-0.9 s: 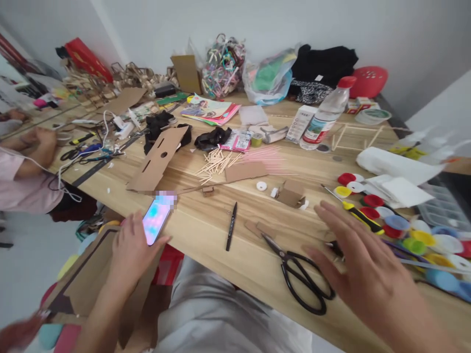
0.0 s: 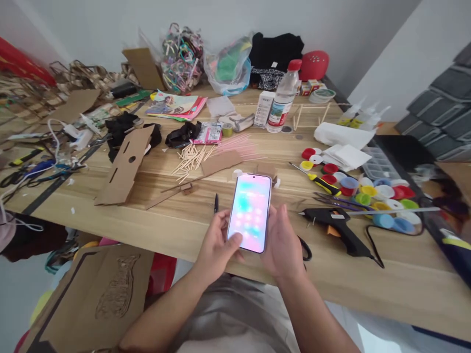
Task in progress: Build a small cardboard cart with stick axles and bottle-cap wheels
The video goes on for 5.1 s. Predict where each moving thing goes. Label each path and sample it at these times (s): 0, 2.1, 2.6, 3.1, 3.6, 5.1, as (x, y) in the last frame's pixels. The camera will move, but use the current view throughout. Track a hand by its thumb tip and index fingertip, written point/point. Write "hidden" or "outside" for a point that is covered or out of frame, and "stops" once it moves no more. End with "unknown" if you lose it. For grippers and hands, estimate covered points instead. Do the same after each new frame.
right hand: (277, 200)/(243, 202) (292, 185)/(288, 165) (261, 186)/(254, 162) (263, 190)/(252, 160) (266, 185)/(253, 159) (268, 192)/(263, 182)

